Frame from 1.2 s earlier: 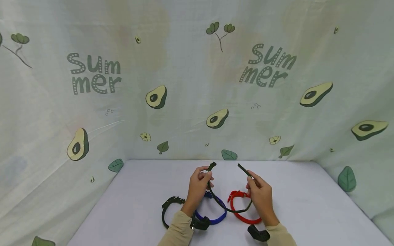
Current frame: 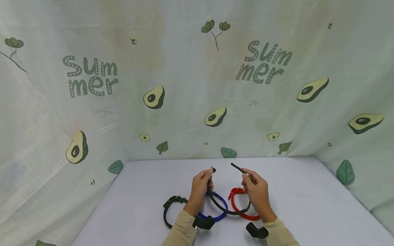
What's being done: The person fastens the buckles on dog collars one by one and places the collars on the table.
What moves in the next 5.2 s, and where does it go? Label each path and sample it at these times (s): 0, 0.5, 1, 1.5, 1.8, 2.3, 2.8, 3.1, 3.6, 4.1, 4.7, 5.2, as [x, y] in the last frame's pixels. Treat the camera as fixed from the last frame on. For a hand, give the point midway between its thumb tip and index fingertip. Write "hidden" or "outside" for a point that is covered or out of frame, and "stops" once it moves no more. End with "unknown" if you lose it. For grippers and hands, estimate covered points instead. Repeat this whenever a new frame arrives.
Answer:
left hand: [215, 175] [217, 174] [218, 174] [221, 174] [221, 173] [222, 173] [222, 173] [222, 171] [226, 173] [223, 170] [219, 167] [216, 166]
right hand: [245, 174] [240, 174] [237, 176] [234, 177] [233, 175] [231, 177] [229, 177] [229, 177] [226, 178] [231, 180] stops

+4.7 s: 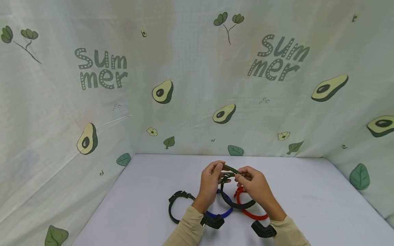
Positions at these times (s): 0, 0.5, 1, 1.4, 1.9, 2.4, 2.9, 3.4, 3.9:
left hand: [226, 165] [224, 164] [234, 171] stops
right hand: [238, 177] [239, 177] [242, 172] [245, 167] [243, 167] [244, 167] [247, 170] stops

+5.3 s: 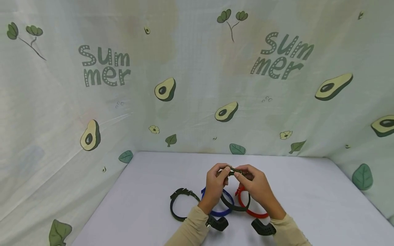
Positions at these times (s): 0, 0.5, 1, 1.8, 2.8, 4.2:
left hand: [232, 170] [227, 166] [225, 165] [236, 172] [240, 172] [239, 172]
right hand: [237, 175] [237, 175] [237, 175] [241, 172] [245, 167] [243, 167]

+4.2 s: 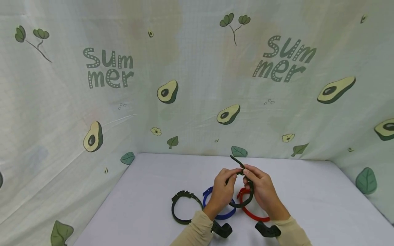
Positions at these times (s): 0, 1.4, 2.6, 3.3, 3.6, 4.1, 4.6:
left hand: [241, 174] [238, 173] [236, 171] [235, 175] [233, 178] [232, 180] [235, 182]
right hand: [245, 170] [243, 173] [243, 172] [240, 174] [239, 176] stops

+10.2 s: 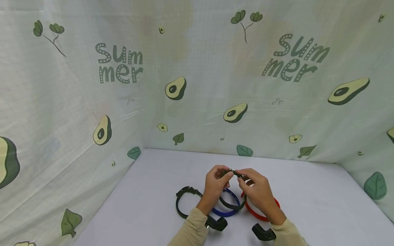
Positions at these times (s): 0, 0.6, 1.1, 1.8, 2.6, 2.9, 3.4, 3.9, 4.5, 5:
dark green dog collar: [232, 191] [236, 191] [240, 193] [237, 189] [239, 187] [244, 189] [251, 191] [256, 191] [270, 195] [280, 196]
left hand: [233, 173] [236, 176] [236, 177] [230, 174] [231, 174] [236, 177] [241, 180] [246, 181] [258, 187] [269, 190]
right hand: [240, 178] [244, 175] [244, 177] [247, 181] [252, 185] [259, 186] [265, 187] [270, 186] [285, 190] [297, 190]

